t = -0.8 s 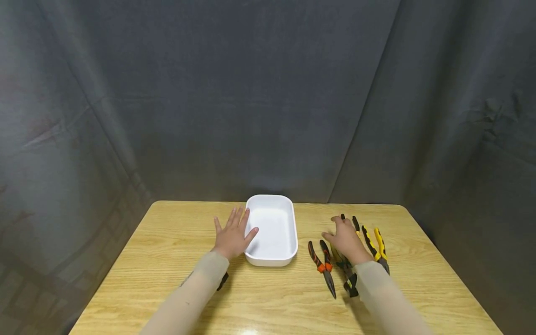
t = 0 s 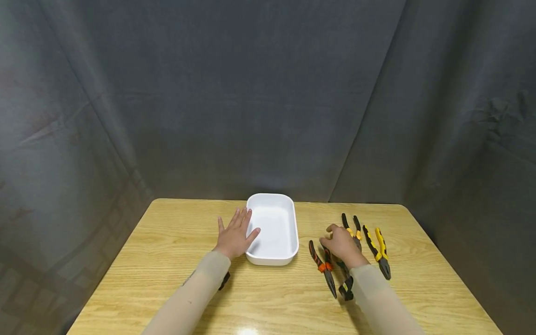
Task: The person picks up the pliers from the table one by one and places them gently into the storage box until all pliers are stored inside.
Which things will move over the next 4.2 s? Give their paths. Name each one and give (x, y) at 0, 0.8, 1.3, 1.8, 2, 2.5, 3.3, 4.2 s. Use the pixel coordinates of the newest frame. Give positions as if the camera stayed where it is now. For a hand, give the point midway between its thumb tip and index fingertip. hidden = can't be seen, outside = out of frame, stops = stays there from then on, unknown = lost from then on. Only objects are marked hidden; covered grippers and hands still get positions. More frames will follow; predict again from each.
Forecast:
right hand: (327, 237) (328, 242) (329, 250) (331, 249) (330, 249) (328, 253) (324, 248) (317, 245)

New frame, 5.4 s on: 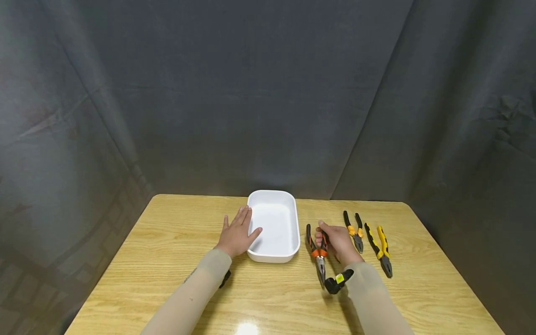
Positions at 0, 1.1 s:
orange and black needle-nose pliers: (319, 253) (308, 237)
right hand: (321, 229) (313, 214)

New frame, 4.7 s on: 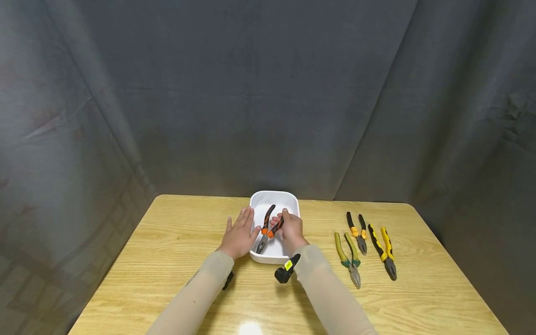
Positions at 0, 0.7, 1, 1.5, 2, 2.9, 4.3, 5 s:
right hand: (284, 214) (282, 216) (282, 216) (281, 220) (282, 222) (280, 224) stops

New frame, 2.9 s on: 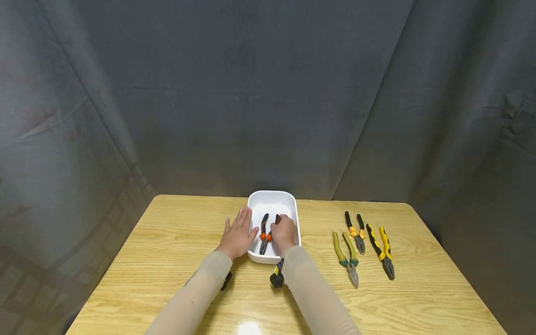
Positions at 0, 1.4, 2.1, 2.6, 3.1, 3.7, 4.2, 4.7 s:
right hand: (278, 223) (276, 223) (274, 222) (277, 216) (278, 210) (280, 212) (290, 217) (294, 224)

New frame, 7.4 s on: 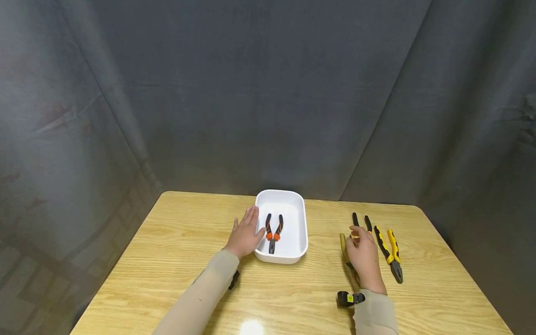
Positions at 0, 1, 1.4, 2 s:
right hand: (356, 235) (364, 244) (364, 246) (364, 253)

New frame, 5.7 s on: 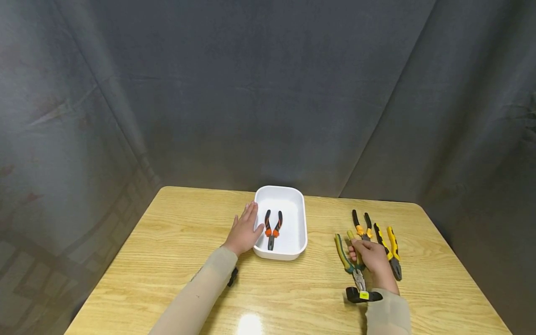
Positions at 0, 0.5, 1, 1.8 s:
green and yellow pliers: (353, 266) (350, 264) (347, 263) (340, 255)
right hand: (356, 245) (357, 242) (358, 237) (357, 231)

